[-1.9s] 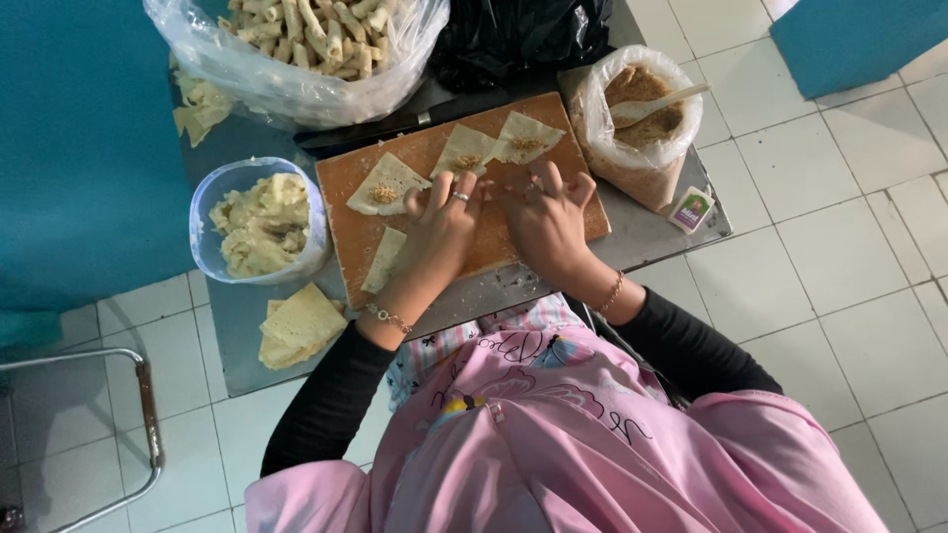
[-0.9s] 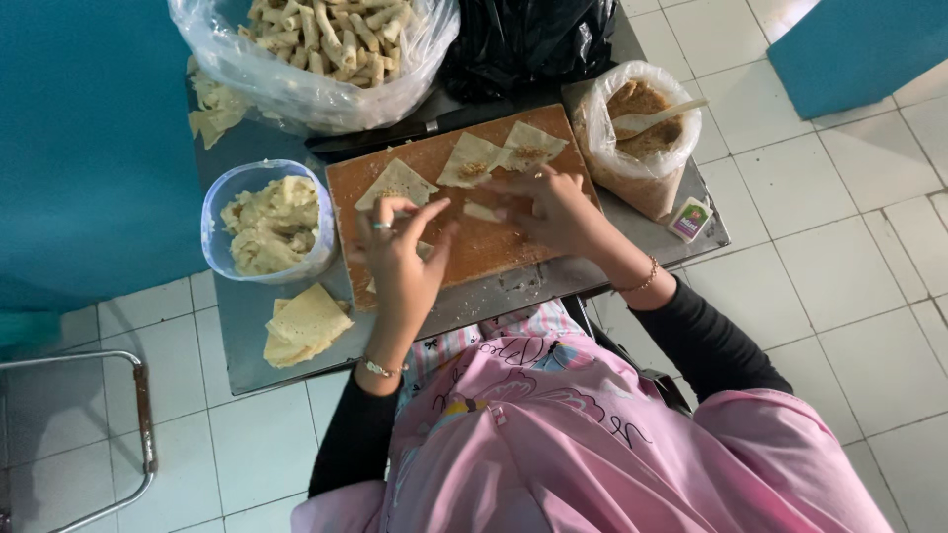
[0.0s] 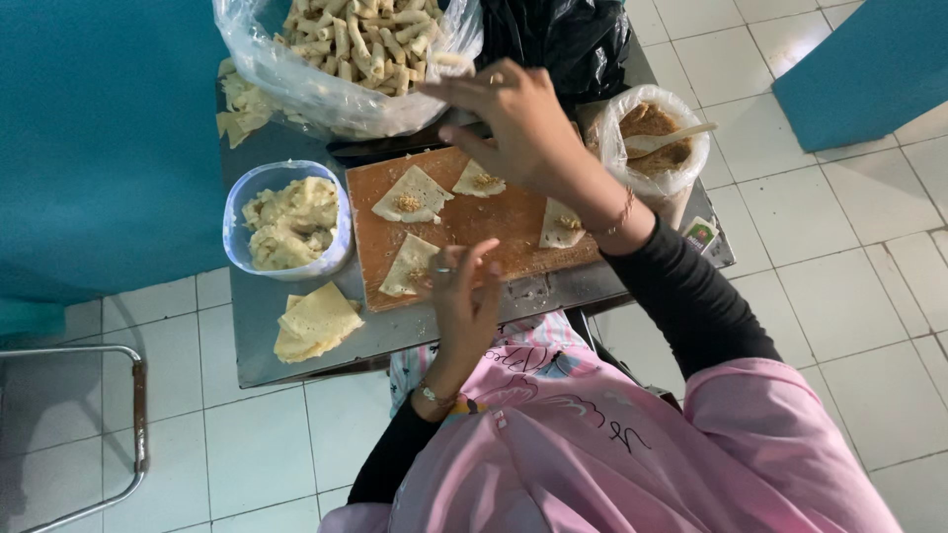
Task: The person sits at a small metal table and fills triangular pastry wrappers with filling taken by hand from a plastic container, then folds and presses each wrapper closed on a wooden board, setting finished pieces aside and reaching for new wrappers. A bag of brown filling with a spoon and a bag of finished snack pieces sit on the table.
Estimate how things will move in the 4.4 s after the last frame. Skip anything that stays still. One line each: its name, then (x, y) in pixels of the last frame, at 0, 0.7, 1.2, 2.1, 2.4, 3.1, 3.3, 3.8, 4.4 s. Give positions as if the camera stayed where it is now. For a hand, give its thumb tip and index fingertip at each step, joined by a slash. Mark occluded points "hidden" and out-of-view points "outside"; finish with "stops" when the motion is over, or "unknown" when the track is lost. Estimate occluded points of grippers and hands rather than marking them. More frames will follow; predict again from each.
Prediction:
left hand: (498, 264)/(495, 243) (523, 286)/(527, 275) (530, 284)/(534, 279) (552, 249)/(534, 241) (551, 240)/(541, 230) (534, 250)/(528, 220) (538, 240)/(537, 216) (554, 251)/(555, 230) (547, 254)/(548, 240)
right hand: (453, 135)/(430, 87) (484, 136)/(480, 123) (409, 47)/(404, 33) (587, 225)/(598, 207) (586, 223)/(594, 214) (580, 242)/(586, 227) (578, 248)/(582, 224) (570, 254)/(582, 219) (572, 266)/(568, 208)

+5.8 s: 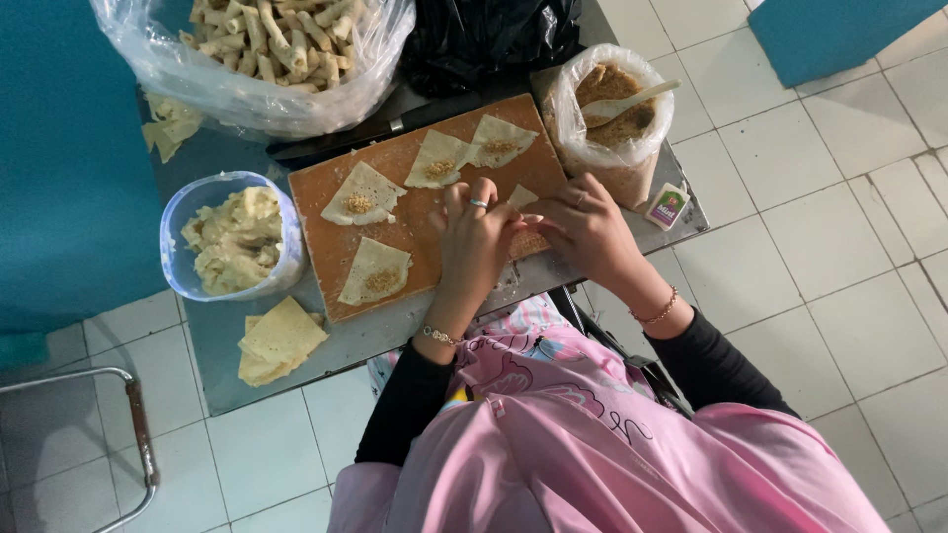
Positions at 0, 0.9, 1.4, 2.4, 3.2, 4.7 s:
left hand: (529, 226)/(515, 219) (517, 214)/(517, 208) (504, 217)/(515, 197) (501, 212)/(510, 191) (497, 213)/(506, 186) (382, 287)/(363, 276)
right hand: (539, 231)/(527, 209) (531, 219)/(529, 205) (533, 212)/(528, 192) (536, 203)/(524, 187) (540, 207)/(519, 188) (420, 259)/(430, 237)

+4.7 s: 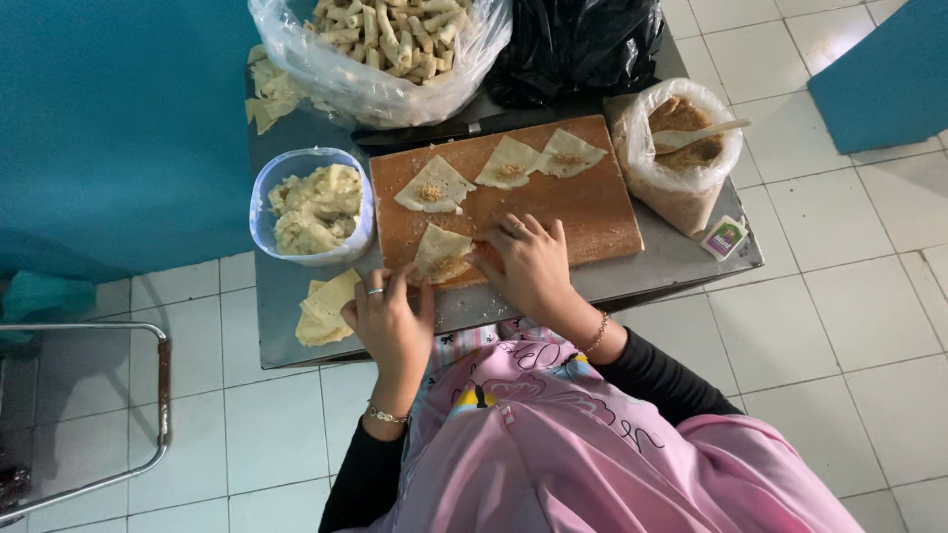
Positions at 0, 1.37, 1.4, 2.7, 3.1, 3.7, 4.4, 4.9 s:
filled triangular pastry wrapper: (441, 256) (440, 255) (440, 255) (442, 256) (437, 246) (438, 242) (433, 235) (439, 242)
left hand: (426, 280)/(410, 267) (433, 274)/(422, 249) (434, 274)/(424, 249) (448, 291)/(439, 268) (441, 280)/(439, 267) (438, 263)/(438, 259) (432, 254)/(423, 243) (439, 267)/(432, 252)
right hand: (468, 258)/(480, 239) (461, 264)/(459, 244) (461, 264)/(459, 242) (470, 281)/(435, 232) (456, 274)/(433, 236) (460, 263)/(459, 257) (454, 253)/(441, 243) (458, 275)/(451, 260)

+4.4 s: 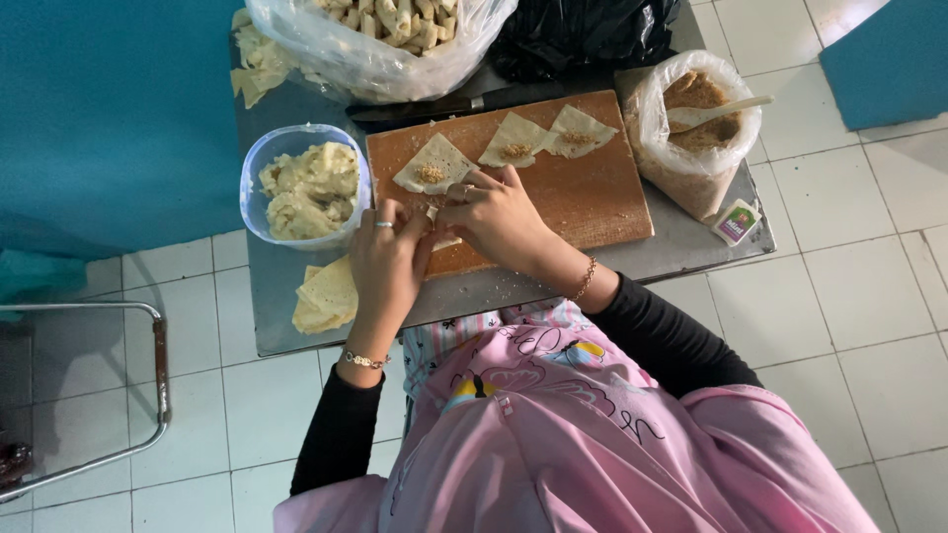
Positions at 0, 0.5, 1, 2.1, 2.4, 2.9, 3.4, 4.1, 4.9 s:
filled triangular pastry wrapper: (432, 216) (439, 225) (434, 221) (432, 219) (433, 218) (437, 225) (435, 220) (434, 213) (429, 48)
left hand: (432, 236)/(423, 224) (438, 249)/(432, 234) (427, 251)/(423, 235) (416, 248)/(423, 234) (411, 246)/(414, 231) (429, 248)/(430, 234) (415, 244)/(426, 221) (427, 250)/(431, 211) (481, 184)/(472, 168)
right hand: (455, 235)/(441, 225) (458, 257)/(452, 242) (463, 245)/(447, 230) (456, 243)/(435, 226) (458, 234)/(442, 218) (465, 239)/(449, 223) (459, 223)/(451, 212) (464, 225)/(441, 205) (454, 88)/(456, 17)

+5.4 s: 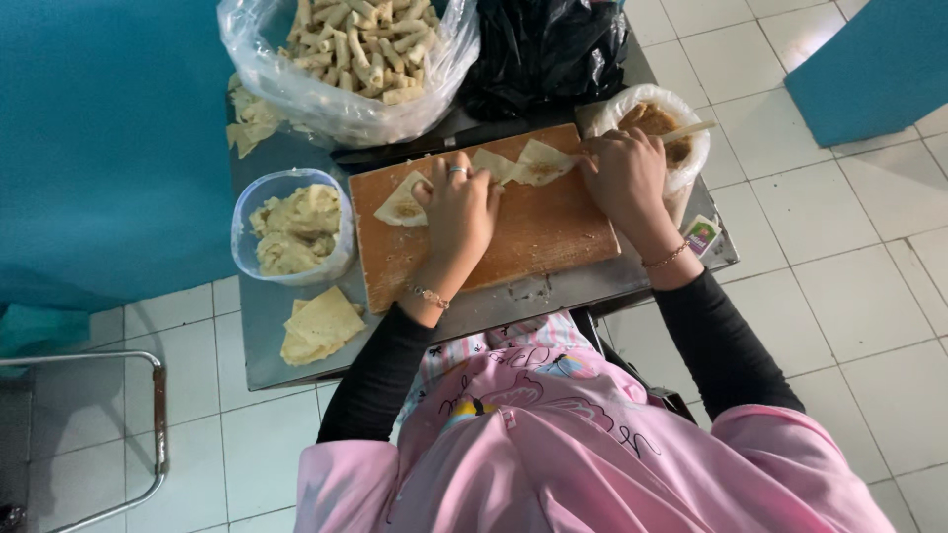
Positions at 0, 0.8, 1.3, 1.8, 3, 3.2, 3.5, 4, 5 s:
filled triangular pastry wrapper: (542, 164) (542, 168) (552, 211) (566, 231) (553, 227) (553, 222) stops
left hand: (495, 190)/(485, 187) (511, 216)/(501, 208) (516, 240)/(505, 235) (549, 252)/(523, 242) (529, 249)/(527, 246) (530, 250)/(530, 237) (535, 247)/(538, 229) (542, 253)/(539, 231) (532, 257)/(541, 233)
right hand: (575, 160)/(578, 151) (576, 168)/(583, 165) (590, 215)/(593, 213) (591, 241)/(602, 241) (567, 239)/(573, 230) (559, 244)/(571, 209) (551, 250)/(570, 207) (549, 249)/(558, 208) (554, 252)/(556, 248)

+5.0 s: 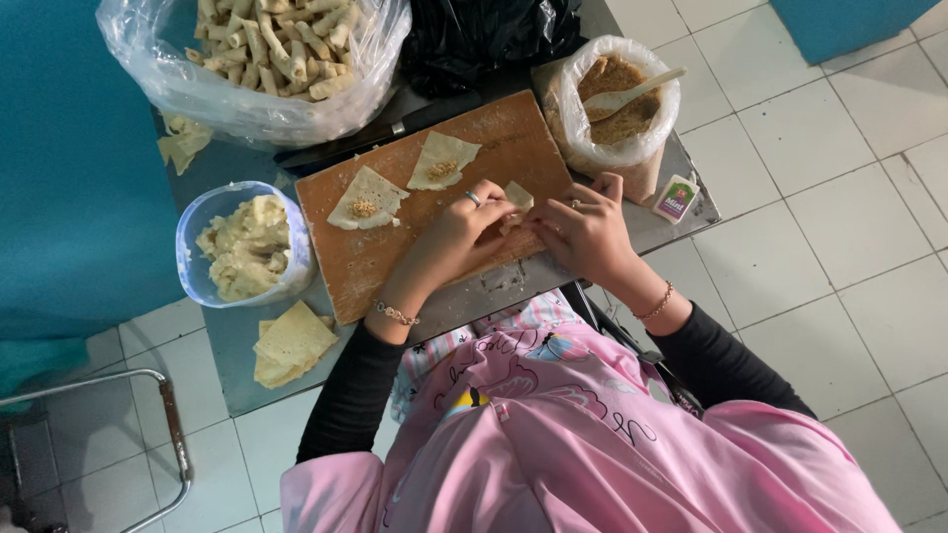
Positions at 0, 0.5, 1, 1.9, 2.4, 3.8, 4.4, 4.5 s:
left hand: (509, 236)/(516, 210) (520, 221)/(510, 205) (503, 220)/(505, 212) (502, 216)/(501, 213) (505, 218)/(504, 213) (495, 214)/(504, 187) (491, 211)/(506, 184) (489, 207)/(503, 181)
right hand: (532, 227)/(534, 222) (527, 221)/(525, 214) (532, 221)/(523, 212) (531, 230)/(525, 221) (532, 228)/(523, 214) (530, 212)/(517, 191) (530, 202)/(520, 188) (529, 199)/(518, 184)

